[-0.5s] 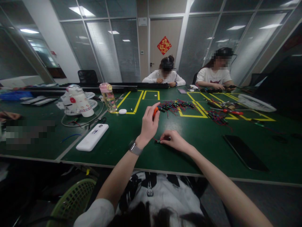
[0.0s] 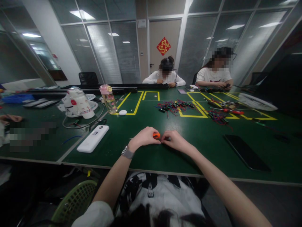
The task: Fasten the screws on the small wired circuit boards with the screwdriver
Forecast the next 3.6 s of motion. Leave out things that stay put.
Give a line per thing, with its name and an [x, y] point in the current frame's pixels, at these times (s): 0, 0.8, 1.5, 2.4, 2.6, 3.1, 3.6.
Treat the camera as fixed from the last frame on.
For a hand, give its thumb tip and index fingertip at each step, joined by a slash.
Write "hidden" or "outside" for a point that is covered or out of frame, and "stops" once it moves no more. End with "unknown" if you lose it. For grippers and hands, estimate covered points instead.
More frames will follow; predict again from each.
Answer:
orange-handled screwdriver: [154, 136] [154, 137] [153, 133] [151, 131] stops
small wired circuit board: [161, 141] [162, 142] [163, 135] [164, 140] [164, 140] [162, 131] [158, 121]
left hand: [161, 143]/[158, 139] [160, 143]/[158, 140] [160, 135]/[158, 134] [157, 130]/[158, 128] stops
right hand: [163, 141]/[162, 143] [166, 134]/[165, 135] [168, 132]/[165, 133] [164, 144]/[163, 142] [165, 143]/[163, 141] [165, 133]/[164, 132] [160, 122]/[160, 121]

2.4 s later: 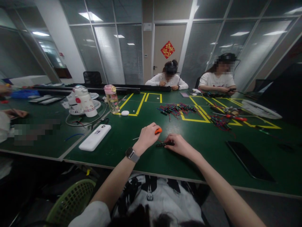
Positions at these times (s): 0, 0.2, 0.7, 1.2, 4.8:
orange-handled screwdriver: [153, 133] [153, 133] [153, 132] [153, 132] [160, 141]
small wired circuit board: [166, 143] [166, 143] [164, 134] [160, 123] hidden
left hand: [159, 132]/[160, 131] [159, 132]/[160, 131] [158, 131]/[159, 129] [158, 131]/[159, 129] [166, 143]/[167, 142]
right hand: [166, 147]/[164, 144] [166, 146]/[164, 144] [167, 136]/[166, 135] [161, 124]/[162, 123] [229, 127]/[235, 128]

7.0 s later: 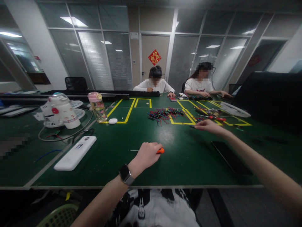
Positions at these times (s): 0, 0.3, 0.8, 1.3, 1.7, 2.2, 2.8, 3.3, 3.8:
orange-handled screwdriver: [153, 151] [151, 145] [126, 131] [121, 130] [126, 131] [129, 131] [130, 132] stops
small wired circuit board: [194, 127] [164, 146] [161, 148] [170, 138] [172, 139] [172, 144] stops
left hand: [159, 152]/[161, 151] [157, 144]/[159, 142] [133, 125]/[132, 123] [127, 123]/[126, 122] [133, 125]/[132, 125] [135, 126]/[134, 126] [136, 127]/[135, 127] stops
right hand: [194, 126]/[196, 128] [166, 146]/[164, 147] [164, 148]/[161, 148] [172, 138]/[170, 139] [175, 139]/[173, 139] [175, 144]/[173, 144] [173, 150]/[172, 151] [174, 143]/[173, 145] [176, 145]/[175, 147]

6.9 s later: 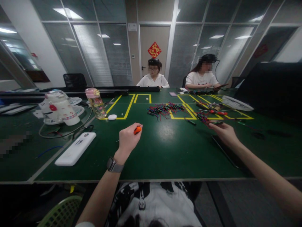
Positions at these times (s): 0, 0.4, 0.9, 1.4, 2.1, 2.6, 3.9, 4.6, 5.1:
orange-handled screwdriver: [135, 132] [135, 132] [133, 130] [145, 133] [148, 132] [149, 133] [157, 135] [148, 133] [150, 131]
small wired circuit board: [209, 124] [181, 133] [154, 147] [152, 148] [152, 148] [152, 148] [156, 148] [153, 151] [153, 151]
left hand: [142, 127]/[142, 127] [141, 127]/[141, 126] [136, 125]/[139, 124] [143, 122]/[147, 128] [146, 123]/[151, 129] [148, 125]/[152, 131] [160, 125]/[164, 126] [146, 121]/[151, 121] [149, 121]/[153, 118]
right hand: [209, 124]/[209, 122] [177, 135]/[178, 132] [152, 150]/[152, 147] [151, 151]/[152, 150] [151, 151]/[152, 150] [151, 151]/[152, 150] [157, 151]/[154, 148] unknown

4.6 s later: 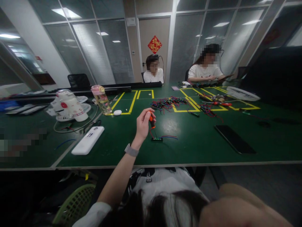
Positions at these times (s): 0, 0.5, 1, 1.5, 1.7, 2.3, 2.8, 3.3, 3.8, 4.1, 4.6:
orange-handled screwdriver: [152, 123] [154, 121] [158, 120] [159, 122] [157, 123] [158, 123] [156, 122] [158, 120] [155, 120] [157, 121] [155, 120]
left hand: [150, 112]/[154, 112] [153, 112]/[156, 110] [162, 111]/[165, 110] [167, 115]/[167, 114] [162, 115]/[163, 114] [161, 113]/[165, 113] [160, 114]/[163, 112] [159, 114]/[164, 110] [161, 115]/[162, 113] [158, 114]/[163, 113] [158, 114]/[161, 112]

